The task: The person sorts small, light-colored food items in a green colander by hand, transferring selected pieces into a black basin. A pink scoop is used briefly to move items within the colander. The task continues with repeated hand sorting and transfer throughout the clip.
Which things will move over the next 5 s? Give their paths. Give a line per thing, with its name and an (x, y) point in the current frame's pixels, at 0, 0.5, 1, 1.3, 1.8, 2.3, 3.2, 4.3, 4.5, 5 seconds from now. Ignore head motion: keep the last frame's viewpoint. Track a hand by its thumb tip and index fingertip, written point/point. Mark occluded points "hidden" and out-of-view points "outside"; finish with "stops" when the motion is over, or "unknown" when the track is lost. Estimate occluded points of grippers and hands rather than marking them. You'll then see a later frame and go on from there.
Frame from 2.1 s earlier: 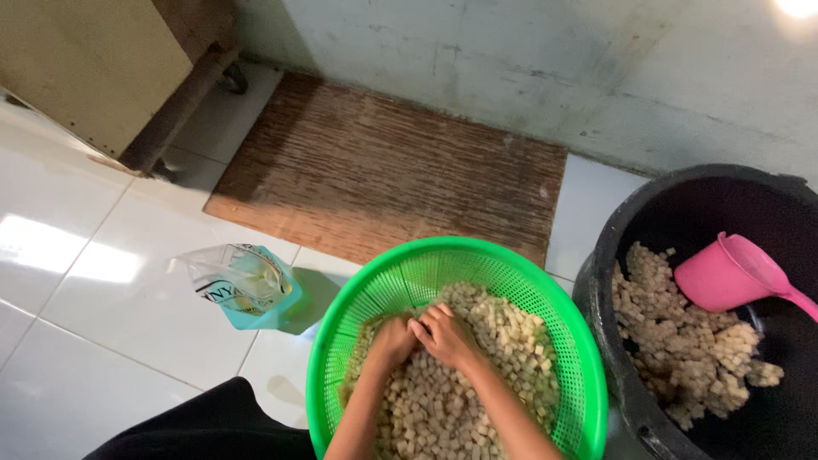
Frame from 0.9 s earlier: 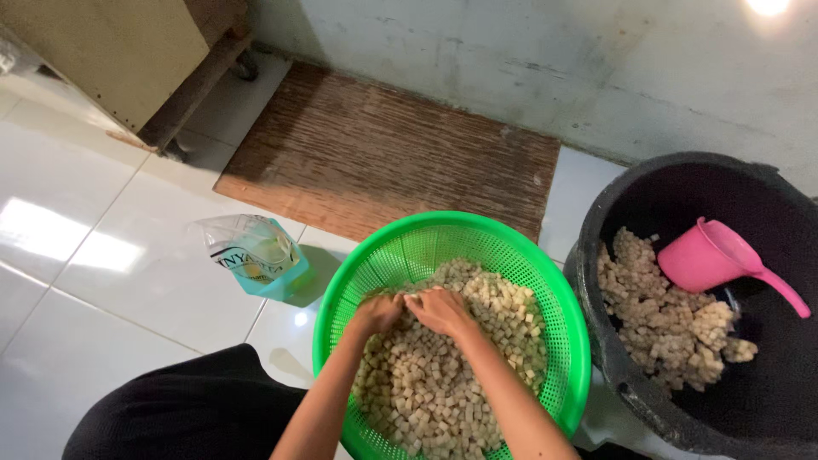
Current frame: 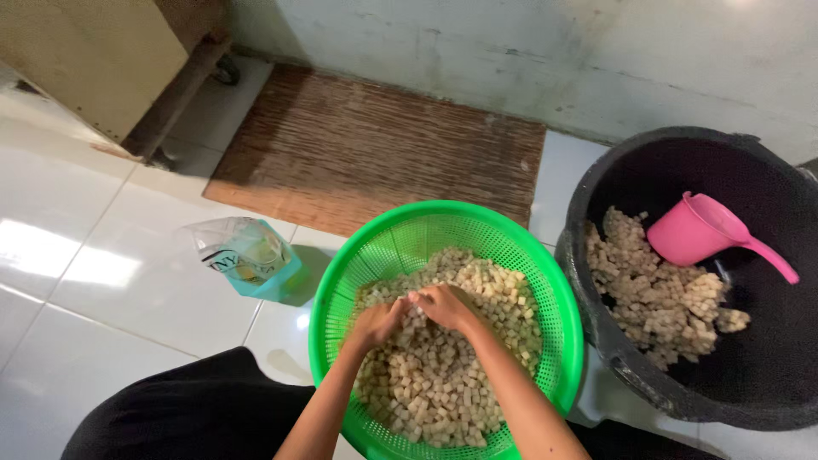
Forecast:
handful of pale food cubes: (413, 319) (573, 274) (646, 313) hidden hidden hidden hidden hidden hidden hidden
left hand: (403, 306)/(398, 315) (552, 230)/(544, 213) (624, 206)/(642, 200) (591, 203)/(611, 199) (455, 253)/(453, 249) (445, 274)/(441, 264) (439, 266)/(438, 260) (436, 260)/(435, 260) (409, 257)/(414, 252) (435, 265)/(432, 275)
right hand: (410, 297)/(419, 303) (618, 274)/(594, 264) (675, 280)/(686, 259) (673, 300)/(671, 298) (616, 254)/(648, 241) (470, 269)/(464, 257) (445, 274)/(457, 267) (426, 252)/(433, 249) (438, 255)/(451, 264) (445, 265)/(457, 279)

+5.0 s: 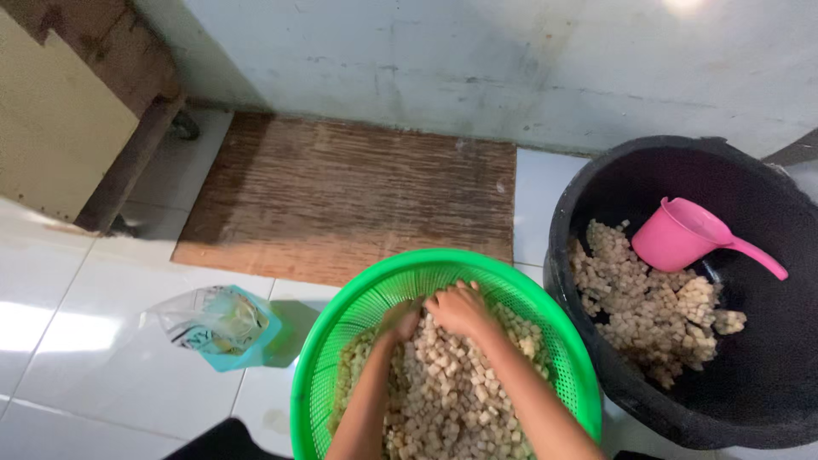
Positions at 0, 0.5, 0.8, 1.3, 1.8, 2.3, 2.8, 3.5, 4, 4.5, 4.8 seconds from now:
handful of pale food cubes: hidden hidden (431, 328) (427, 342) (427, 359) (438, 319) (438, 329) (612, 252) hidden hidden hidden
left hand: (423, 300)/(422, 308) (405, 297)/(405, 295) (404, 289)/(411, 301) (405, 285)/(415, 311) (406, 286)/(414, 312) (423, 296)/(431, 294) (404, 297)/(428, 308) (412, 305)/(420, 314) (403, 310)/(385, 297) (403, 321)/(407, 349) (397, 317)/(413, 335)
right hand: (433, 299)/(447, 311) (409, 289)/(411, 286) (425, 299)/(437, 307) (430, 317)/(444, 333) (435, 344)/(443, 334) (438, 313)/(448, 298) (441, 361)/(448, 313) (451, 290)/(442, 278) (403, 311)/(421, 299) (403, 330)/(409, 324) (414, 341)/(420, 325)

